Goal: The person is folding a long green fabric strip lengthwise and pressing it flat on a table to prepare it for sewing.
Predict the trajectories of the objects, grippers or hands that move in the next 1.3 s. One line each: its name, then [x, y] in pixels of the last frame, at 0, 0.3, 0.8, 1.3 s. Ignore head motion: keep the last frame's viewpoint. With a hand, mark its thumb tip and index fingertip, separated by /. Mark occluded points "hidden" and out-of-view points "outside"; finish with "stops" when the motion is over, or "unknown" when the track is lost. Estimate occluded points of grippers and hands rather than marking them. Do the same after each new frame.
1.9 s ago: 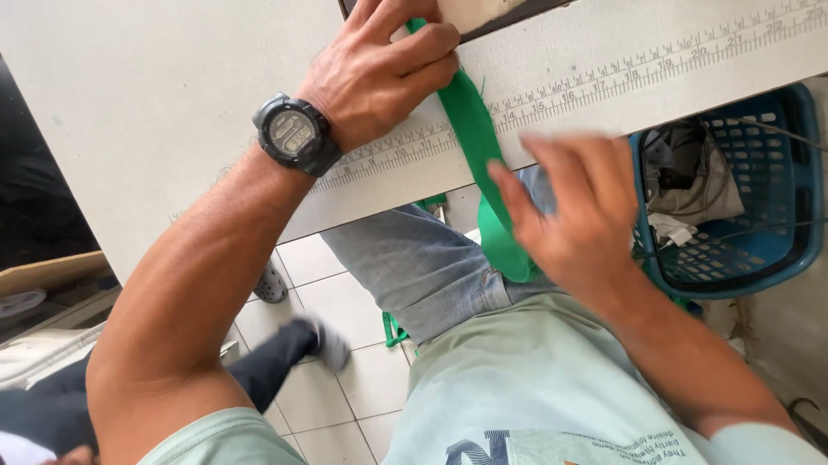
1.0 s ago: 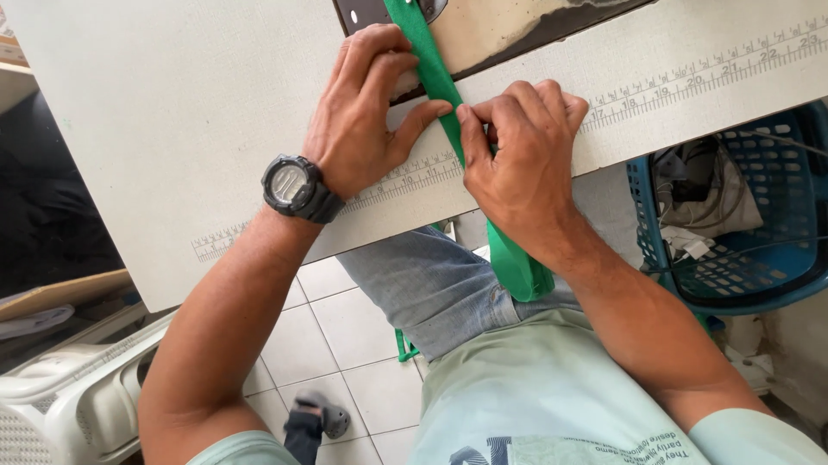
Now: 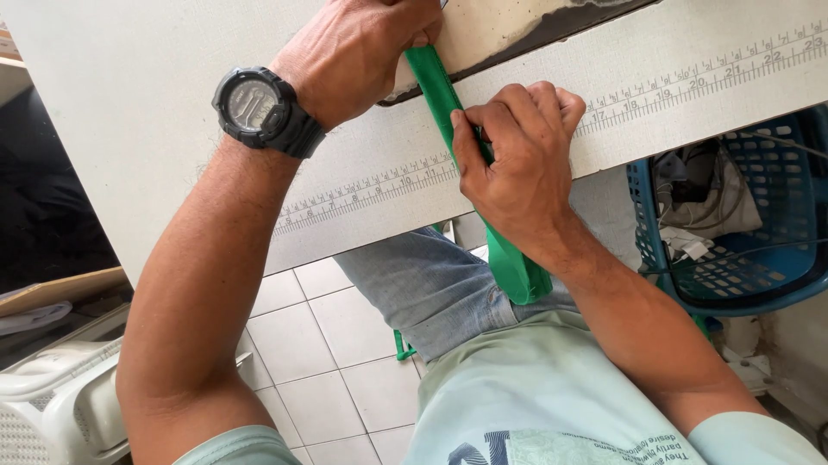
long green fabric strip: [458, 139] [456, 140] [459, 157] [461, 167]
left hand: [396, 29]/[415, 40] [415, 34]/[417, 37] [417, 37]/[416, 41] [454, 82]/[423, 54]
right hand: [455, 111]/[466, 128] [459, 111]/[469, 132] [458, 113]/[473, 139] [466, 110]/[484, 134]

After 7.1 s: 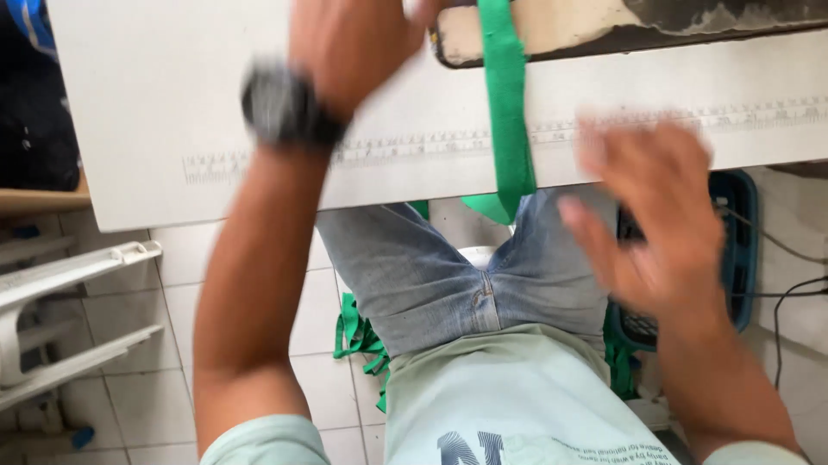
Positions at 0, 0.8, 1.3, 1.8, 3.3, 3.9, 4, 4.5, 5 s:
long green fabric strip: [508, 123] [520, 196] [536, 228] [530, 220] [566, 198] [558, 180] [557, 182] [561, 176] [555, 175]
left hand: outside/[375, 27] [520, 335]/[500, 314] [576, 368]/[533, 370] [578, 399]/[547, 397] [551, 194]/[543, 201] [551, 201]/[528, 222] [546, 201]/[527, 220] [552, 202]/[532, 222] [546, 132]/[537, 117]
right hand: [563, 207]/[584, 160] [555, 270]/[543, 243] [562, 279]/[576, 234] [541, 280]/[560, 284] [564, 266]/[570, 253] [539, 207]/[569, 189] [539, 209]/[571, 195] [552, 199]/[556, 201] [550, 201]/[561, 211]

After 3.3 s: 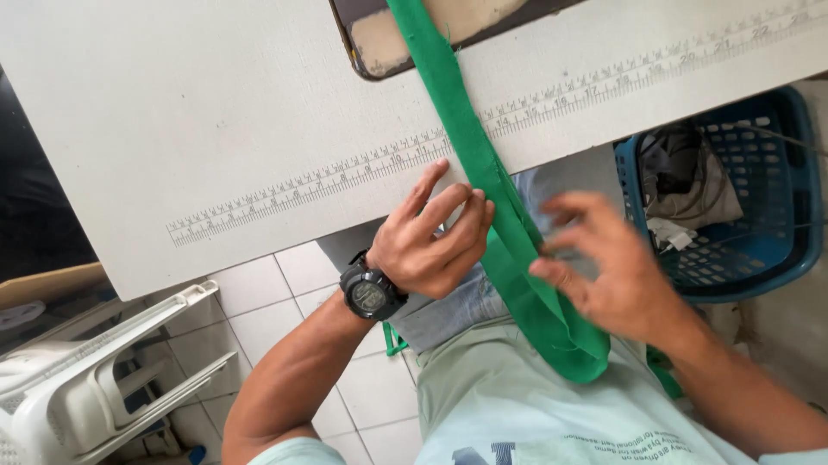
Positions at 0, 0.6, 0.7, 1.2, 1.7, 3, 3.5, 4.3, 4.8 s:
long green fabric strip: [502, 207] [502, 183] [502, 184] [502, 179] [498, 178] [474, 122] [467, 111] [453, 99] [457, 103]
left hand: [487, 205]/[484, 212] [494, 208]/[478, 233] [490, 210]/[478, 231] [494, 211]/[482, 232] [473, 140]/[460, 126] [435, 57]/[457, 39] [438, 53]/[449, 49] [436, 41]/[431, 54] [422, 18]/[429, 19]
right hand: [534, 265]/[543, 248] [494, 211]/[524, 184] [496, 212]/[530, 188] [503, 201]/[509, 201] [508, 199]/[523, 207] [458, 124]/[484, 115] [450, 115]/[476, 107] [454, 101]/[463, 105] [467, 93]/[481, 116]

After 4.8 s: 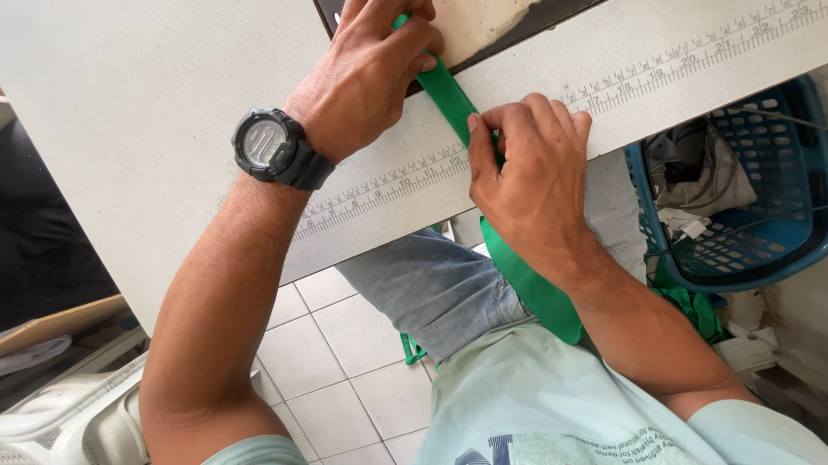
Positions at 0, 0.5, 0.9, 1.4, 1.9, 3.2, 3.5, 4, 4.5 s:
long green fabric strip: [464, 129] [455, 114] [456, 119] [462, 157] [453, 165] [466, 181] [464, 183] [471, 180] [443, 190]
left hand: [424, 50]/[431, 51] [425, 37]/[425, 50] [426, 48]/[430, 38] [411, 71]/[394, 37] [369, 25]/[394, 25] [397, 15]/[391, 15] [402, 45]/[397, 33] [444, 79]/[401, 41] [428, 92]/[396, 45]
right hand: [474, 118]/[489, 139] [455, 99]/[472, 116] [462, 94]/[480, 116] [454, 106]/[475, 123] [443, 114]/[462, 130] [446, 111]/[468, 135] [450, 108]/[472, 130] [457, 104]/[482, 125] [424, 126]/[436, 128]

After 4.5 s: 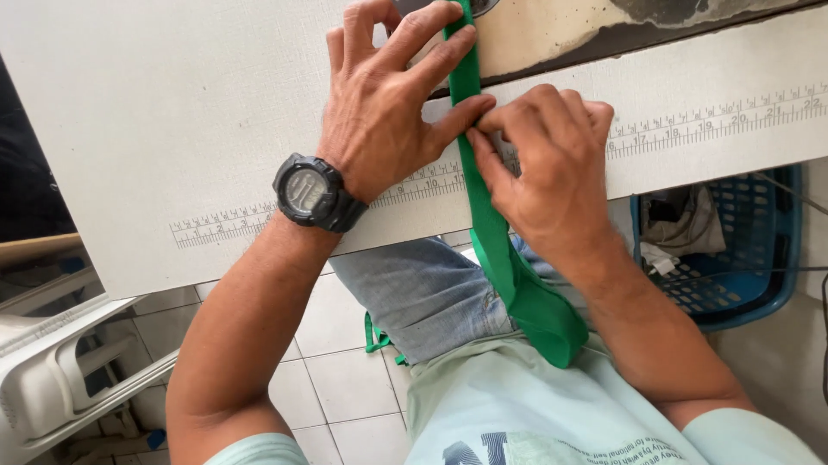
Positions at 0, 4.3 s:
long green fabric strip: [481, 200] [503, 156]
right hand: [474, 128]/[489, 134] [564, 263]/[577, 223]

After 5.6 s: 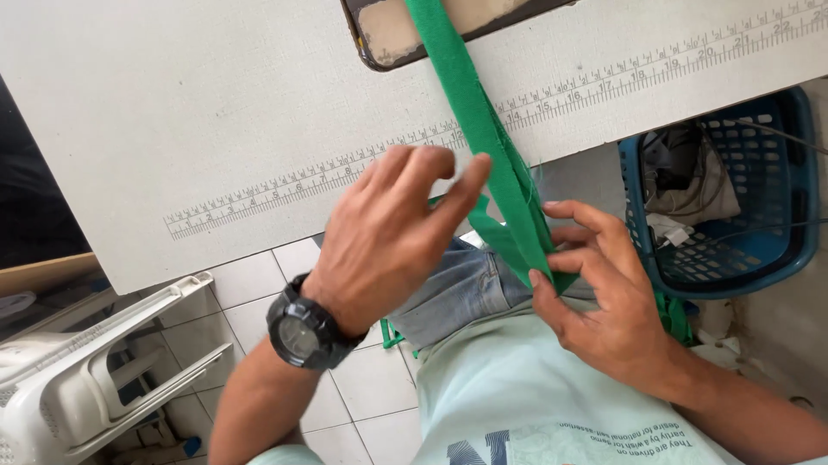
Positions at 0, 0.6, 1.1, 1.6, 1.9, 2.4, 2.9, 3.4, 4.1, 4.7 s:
long green fabric strip: [497, 161] [494, 152] [488, 140] [481, 120] [485, 116] [491, 127] [494, 132] [486, 113] [476, 106] [467, 85]
left hand: [464, 191]/[483, 165] [537, 255]/[521, 274] [540, 267]/[520, 278] [540, 262]/[518, 283] [542, 265]/[524, 281] [448, 60]/[485, 59] [483, 70]/[477, 89] [485, 70]/[481, 85] [486, 73]/[484, 76] [438, 15]/[455, 23]
right hand: [536, 276]/[545, 272] [553, 290]/[557, 247] [559, 221]/[573, 182] [496, 195]/[506, 135] [519, 209]/[523, 142] [530, 215]/[538, 132] [530, 209]/[522, 141] [485, 134]/[513, 117] [486, 110]/[497, 109] [493, 106]/[507, 122]

